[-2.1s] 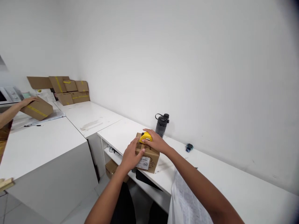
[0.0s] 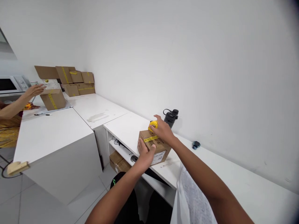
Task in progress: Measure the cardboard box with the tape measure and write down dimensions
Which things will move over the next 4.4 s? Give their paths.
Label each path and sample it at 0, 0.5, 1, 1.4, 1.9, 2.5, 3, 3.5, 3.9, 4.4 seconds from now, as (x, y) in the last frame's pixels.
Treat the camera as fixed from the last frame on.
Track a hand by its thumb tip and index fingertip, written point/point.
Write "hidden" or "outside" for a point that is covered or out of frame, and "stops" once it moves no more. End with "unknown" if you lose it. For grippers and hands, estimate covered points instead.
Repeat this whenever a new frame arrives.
small cardboard box with white label: (155, 147) (154, 147) (155, 144) (154, 143) (151, 146) (151, 150) (154, 151) (154, 146) (154, 148) (153, 154)
yellow tape measure: (153, 126) (150, 124) (174, 145) (170, 137) (162, 124) (149, 131) (145, 132) (181, 143) (162, 136) (145, 132)
left hand: (152, 142)/(138, 135) (147, 136)/(144, 134) (148, 136)/(144, 134) (148, 135)/(144, 133) (138, 137)/(139, 135) (135, 134)/(140, 136) (143, 139)/(141, 134) (143, 138)/(141, 133) (143, 138)/(142, 133) (141, 138)/(135, 131)
right hand: (151, 126)/(153, 117) (147, 125)/(150, 116) (167, 145)/(172, 138) (163, 137)/(169, 128) (157, 123)/(162, 115) (148, 133)/(148, 122) (145, 136)/(143, 126) (178, 147)/(181, 137) (159, 139)/(160, 128) (144, 137)/(144, 126)

